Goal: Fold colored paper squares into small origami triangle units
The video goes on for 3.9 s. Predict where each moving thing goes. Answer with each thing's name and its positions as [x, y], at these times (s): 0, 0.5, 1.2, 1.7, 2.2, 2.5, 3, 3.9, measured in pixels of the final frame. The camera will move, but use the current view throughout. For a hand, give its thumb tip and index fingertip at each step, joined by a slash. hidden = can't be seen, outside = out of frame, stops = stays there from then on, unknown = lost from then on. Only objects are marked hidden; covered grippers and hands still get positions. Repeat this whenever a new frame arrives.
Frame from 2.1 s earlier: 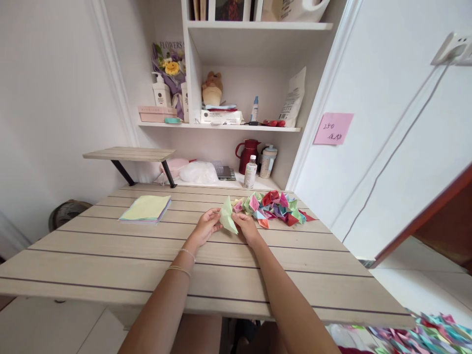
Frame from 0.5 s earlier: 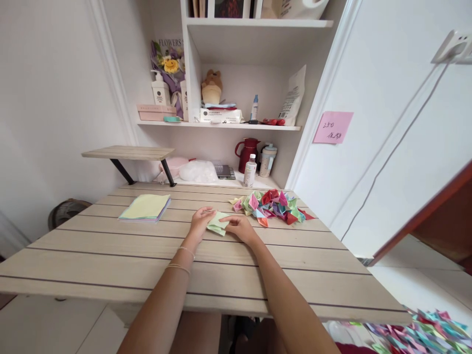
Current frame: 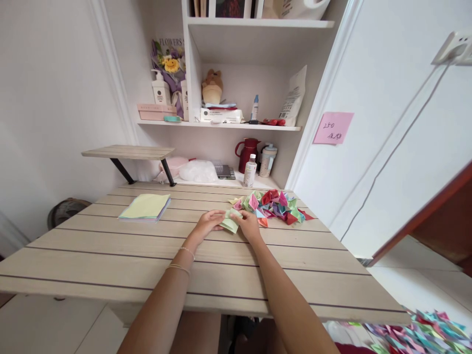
light green origami paper: [230, 222] [225, 215] [220, 219] [227, 218] [228, 217] [225, 216] [221, 214] [228, 217]
left hand: [224, 218]/[224, 214] [218, 212]/[218, 211] [217, 212]/[214, 211] [221, 217]/[219, 215] [226, 224]/[223, 213] [224, 223]/[222, 214] [221, 217]/[220, 213] [224, 219]/[225, 215]
right hand: [232, 217]/[232, 218] [236, 212]/[234, 214] [226, 230]/[227, 216] [235, 213]/[236, 212] [235, 213]/[234, 211] [230, 221]/[228, 214] stops

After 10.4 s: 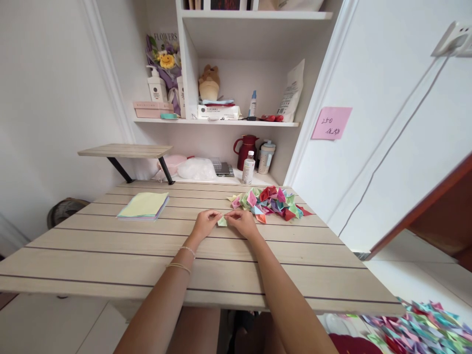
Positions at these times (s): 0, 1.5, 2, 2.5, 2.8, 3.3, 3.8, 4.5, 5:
light green origami paper: [222, 221] [222, 214] [215, 212] [216, 219] [216, 220] [283, 217] [281, 219] [277, 221] [277, 221]
pale yellow origami paper: [143, 204] [143, 204] [143, 204] [143, 204] [143, 204] [143, 204] [145, 205] [144, 205] [174, 203]
left hand: [223, 216]/[223, 219] [223, 215]/[222, 212] [207, 202]/[219, 209] [214, 209]/[217, 210] [218, 212]/[219, 212] [183, 211]/[170, 200] [163, 215]/[164, 217] [156, 213]/[155, 215] [188, 212]/[190, 210]
right hand: [228, 219]/[226, 218] [227, 216]/[225, 216] [220, 226]/[220, 216] [225, 224]/[223, 216] [223, 226]/[220, 219] [277, 216]/[278, 215] [271, 214]/[272, 211] [243, 212]/[241, 209] [224, 224]/[226, 204]

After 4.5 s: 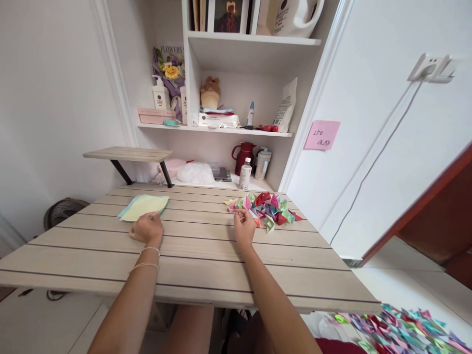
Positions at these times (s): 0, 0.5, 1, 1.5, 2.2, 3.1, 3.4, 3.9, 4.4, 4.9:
pale yellow origami paper: [145, 206] [174, 205] [217, 209] [214, 206] [218, 206] [213, 208] [215, 205] [218, 208] [217, 208] [218, 213]
left hand: [156, 214]/[155, 216] [187, 214]/[189, 213] [207, 219]/[195, 204] [211, 212]/[200, 212] [207, 211]/[204, 212] [215, 218]/[213, 213] [212, 214]/[205, 205] [215, 217]/[215, 210] stops
right hand: [238, 216]/[237, 213] [220, 226]/[223, 208] unknown

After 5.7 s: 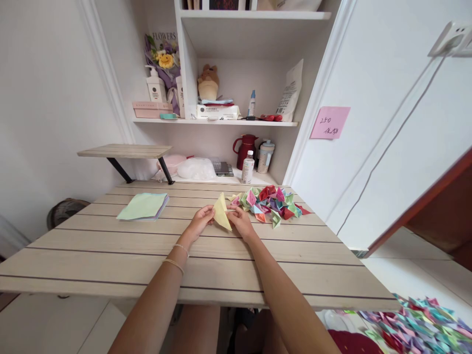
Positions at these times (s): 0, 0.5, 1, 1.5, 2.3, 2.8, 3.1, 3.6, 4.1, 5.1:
pale yellow origami paper: [222, 212] [222, 219] [222, 224] [224, 223] [222, 218] [221, 218] [224, 215] [223, 216] [219, 213] [224, 218]

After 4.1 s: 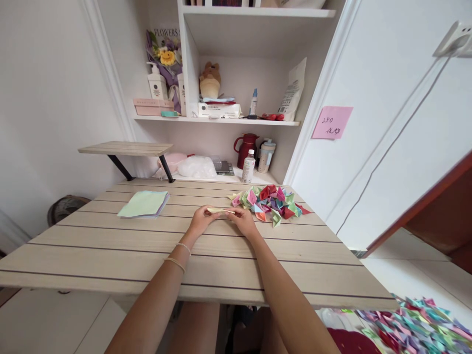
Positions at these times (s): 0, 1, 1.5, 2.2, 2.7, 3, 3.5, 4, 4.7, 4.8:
pale yellow origami paper: [220, 211] [225, 217] [221, 214] [224, 219] [221, 214] [218, 213] [226, 214] [221, 216] [219, 221] [219, 221]

